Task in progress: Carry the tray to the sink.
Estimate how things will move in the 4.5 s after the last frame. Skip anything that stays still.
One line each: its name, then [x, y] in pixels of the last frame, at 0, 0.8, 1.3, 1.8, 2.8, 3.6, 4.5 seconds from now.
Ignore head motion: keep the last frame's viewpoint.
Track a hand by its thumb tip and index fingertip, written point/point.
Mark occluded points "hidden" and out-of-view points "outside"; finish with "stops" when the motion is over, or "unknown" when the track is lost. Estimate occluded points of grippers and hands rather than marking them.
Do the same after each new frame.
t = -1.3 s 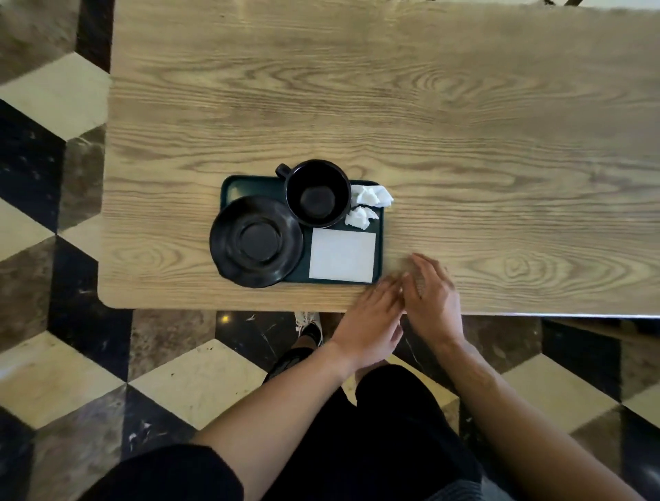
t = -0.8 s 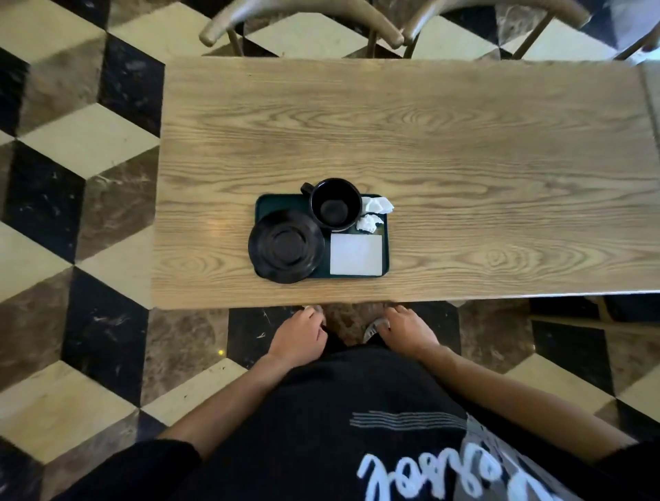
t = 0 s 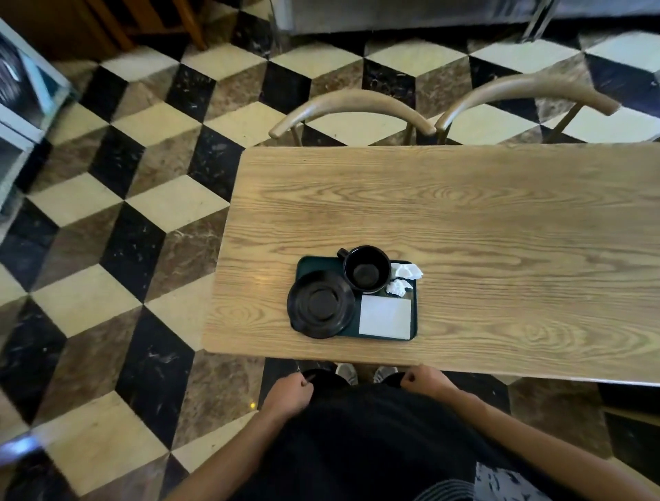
dark green tray with black cup, saucer and napkins: [356, 297] [356, 297] [355, 296] [353, 298] [251, 350] [116, 372] [108, 234]
left hand: [308, 383]/[306, 393] [268, 303]/[276, 310] [291, 281]/[298, 288] [293, 284]/[298, 288] [187, 367]/[192, 371] [56, 406]/[57, 410] [57, 241]/[62, 243]
right hand: [408, 384]/[410, 396] [424, 325]/[414, 334] [419, 296]/[408, 300] [414, 297]/[403, 296] [313, 314]/[304, 317] [178, 321]/[169, 324] [166, 211]/[167, 213]

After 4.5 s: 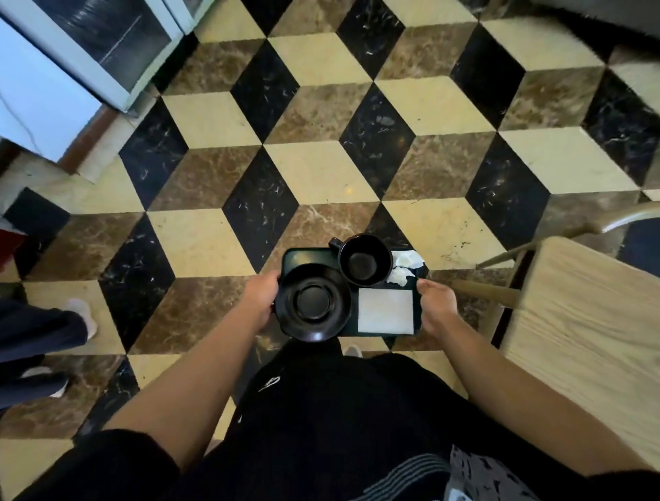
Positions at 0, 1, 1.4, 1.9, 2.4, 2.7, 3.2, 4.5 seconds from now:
dark green tray with black cup, saucer and napkins: [351, 292] [435, 112] [503, 51] outside outside outside outside outside
left hand: [283, 271]/[286, 275] [385, 71]/[387, 76] [454, 4]/[452, 18] outside outside outside outside outside
right hand: [418, 280]/[412, 278] [503, 115]/[492, 112] [580, 47]/[567, 41] outside outside outside outside outside

